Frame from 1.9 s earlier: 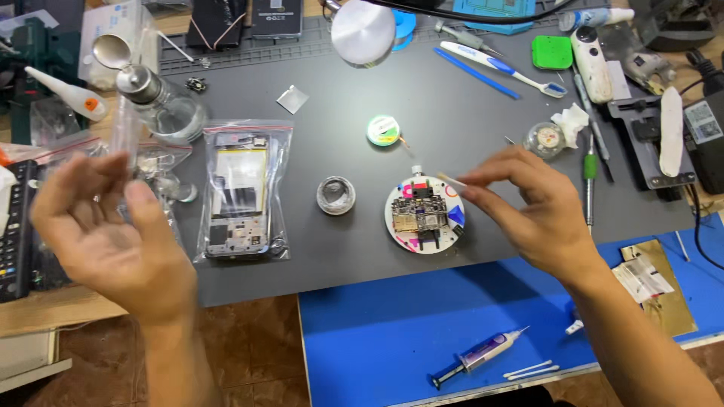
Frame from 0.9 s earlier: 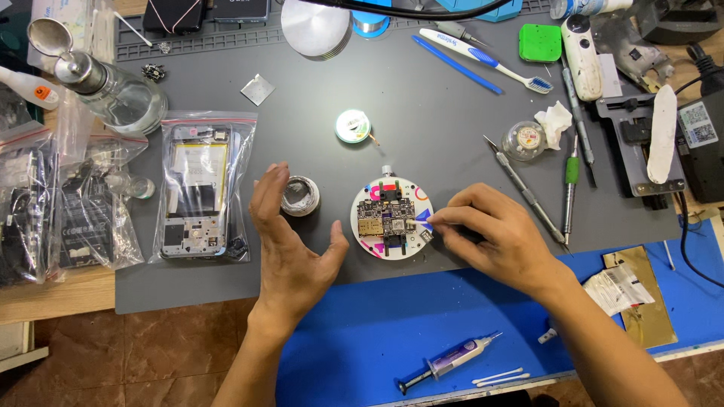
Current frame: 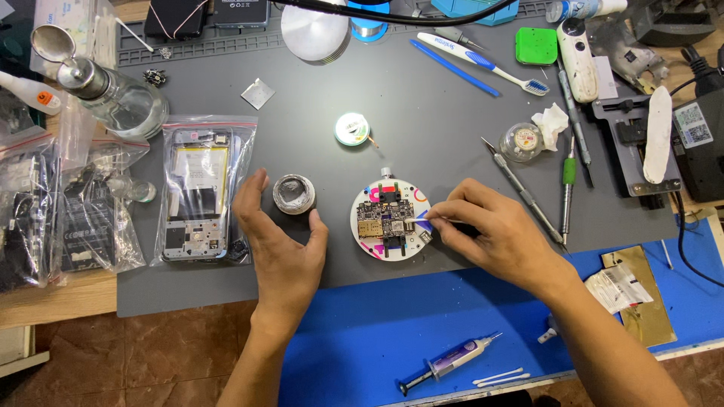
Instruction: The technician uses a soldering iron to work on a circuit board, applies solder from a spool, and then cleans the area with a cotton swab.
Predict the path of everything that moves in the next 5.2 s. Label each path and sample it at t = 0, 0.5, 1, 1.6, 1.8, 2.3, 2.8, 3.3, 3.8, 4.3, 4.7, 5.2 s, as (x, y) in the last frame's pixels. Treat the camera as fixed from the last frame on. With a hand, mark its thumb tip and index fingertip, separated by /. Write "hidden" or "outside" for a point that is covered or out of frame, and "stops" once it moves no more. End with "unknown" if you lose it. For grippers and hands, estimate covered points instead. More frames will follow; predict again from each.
left hand: (307, 216)/(258, 173) (309, 216)/(256, 176) (308, 216)/(254, 175) (308, 217)/(254, 176) (307, 217)/(255, 177) (307, 216)/(256, 178) (305, 217)/(257, 178) (304, 218)/(256, 177) (302, 217)/(256, 177) (302, 217)/(257, 178) (317, 224)/(295, 193) (349, 242)/(347, 220)

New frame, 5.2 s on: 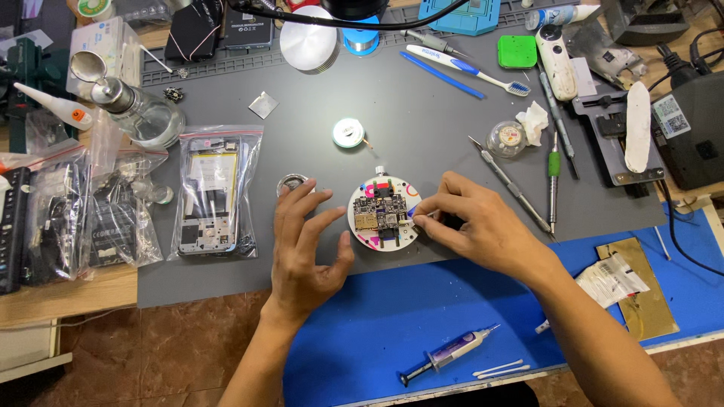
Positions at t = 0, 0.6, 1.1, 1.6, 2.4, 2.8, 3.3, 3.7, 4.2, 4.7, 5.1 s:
white cotton swab: (413, 218) (414, 215) (412, 222) (411, 216) (413, 217) (435, 198) (418, 210) (415, 217) (411, 209) stops
left hand: (345, 231)/(343, 210) (353, 236)/(350, 211) (354, 235)/(351, 208) (355, 235)/(350, 206) (359, 238)/(357, 209) (416, 249)/(406, 215) (399, 241)/(379, 204) (387, 237)/(380, 200) (381, 237)/(380, 202) stops
right hand: (421, 214)/(421, 215) (420, 217)/(420, 216) (420, 219)/(416, 216) (418, 219)/(417, 216) (421, 214)/(418, 212) (430, 199)/(429, 196) (423, 212)/(418, 205) (416, 214)/(416, 212) stops

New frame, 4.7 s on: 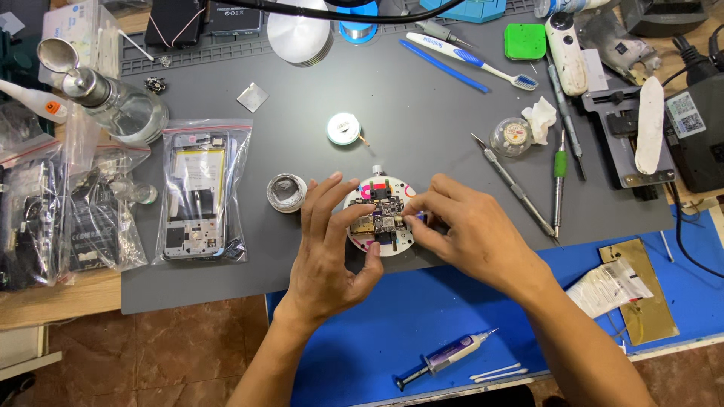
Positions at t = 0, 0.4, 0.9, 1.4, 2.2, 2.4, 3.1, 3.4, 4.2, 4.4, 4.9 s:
right hand: (409, 223)/(411, 221) (410, 220)/(410, 219) (413, 220)/(412, 219) (411, 223)/(411, 220) (420, 212)/(417, 214) (422, 213)/(418, 213) (412, 220)/(413, 215) stops

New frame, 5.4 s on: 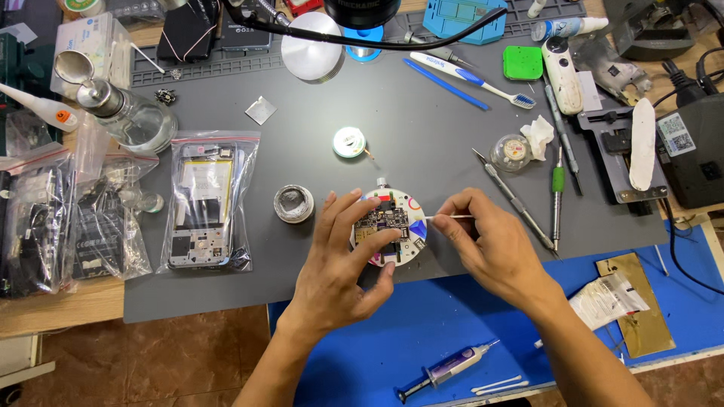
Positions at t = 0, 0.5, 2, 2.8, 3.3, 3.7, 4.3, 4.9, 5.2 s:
white cotton swab: (443, 217) (432, 228) (412, 228) (414, 231) (445, 202) (439, 208) (417, 230) (418, 240) (419, 229)
left hand: (389, 263)/(397, 234) (395, 262)/(396, 228) (390, 260)/(393, 228) (389, 259)/(393, 229) (401, 267)/(407, 236) (405, 270)/(414, 237) (400, 267)/(397, 222) stops
right hand: (439, 217)/(440, 217) (437, 227)/(430, 214) (438, 228)/(419, 230) (440, 231)/(419, 233) (457, 208)/(443, 200) (448, 211)/(439, 204) (434, 229)/(426, 228) stops

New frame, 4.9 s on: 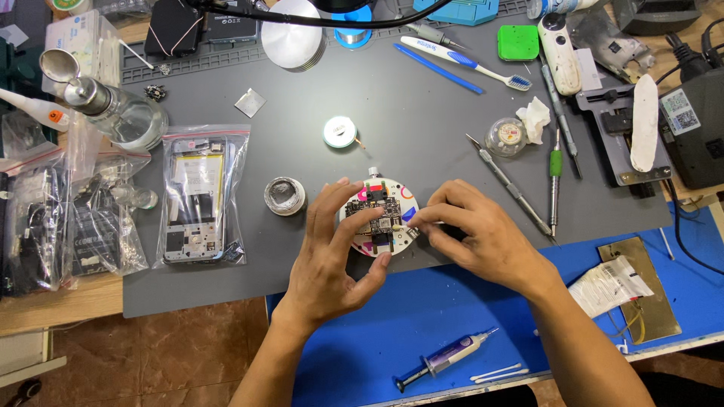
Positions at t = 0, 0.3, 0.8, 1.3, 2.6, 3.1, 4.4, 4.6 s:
white cotton swab: (408, 227) (410, 215) (418, 224) (438, 204) (419, 219) (412, 227) (411, 229) (438, 214)
left hand: (389, 253)/(384, 209) (388, 252)/(385, 209) (387, 248)/(387, 213) (400, 230)/(394, 225) (376, 236)/(360, 216) (366, 233)/(350, 214) (365, 232)/(366, 217) (378, 237)/(370, 204)
right hand: (421, 219)/(414, 220) (427, 219)/(417, 220) (429, 220)/(421, 221) (438, 205)/(431, 201) (425, 219)/(417, 217) (420, 225)/(417, 224) (419, 222)/(413, 221) (430, 213)/(424, 210)

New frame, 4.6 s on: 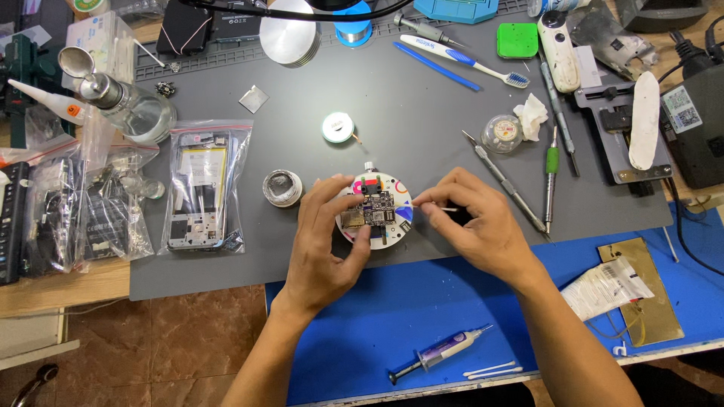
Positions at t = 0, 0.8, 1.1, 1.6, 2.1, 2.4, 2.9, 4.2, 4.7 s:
white cotton swab: (428, 206) (420, 204) (449, 158) stops
round white holder with circuit board: (374, 211) (373, 217) (371, 216) (371, 215) (371, 213) (369, 213) (369, 213) (398, 238) (383, 216)
small metal shield cover: (405, 226) (405, 226) (405, 226) (403, 230) (412, 213) (389, 231) (351, 229) (358, 231) (347, 211)
left hand: (369, 229)/(362, 196) (399, 252)/(353, 206) (397, 251)/(349, 205) (395, 249)/(348, 205) (398, 251)/(361, 196) (386, 243)/(379, 224) (354, 234)/(347, 222) (354, 240)/(352, 229) (343, 216)/(342, 208)
right hand: (421, 206)/(416, 203) (434, 197)/(423, 193) (421, 213)/(422, 197) (409, 229)/(405, 220) (414, 219)/(416, 206) (397, 232)/(395, 221) (399, 213)/(395, 193) (422, 280)/(412, 211) (407, 256)/(424, 209)

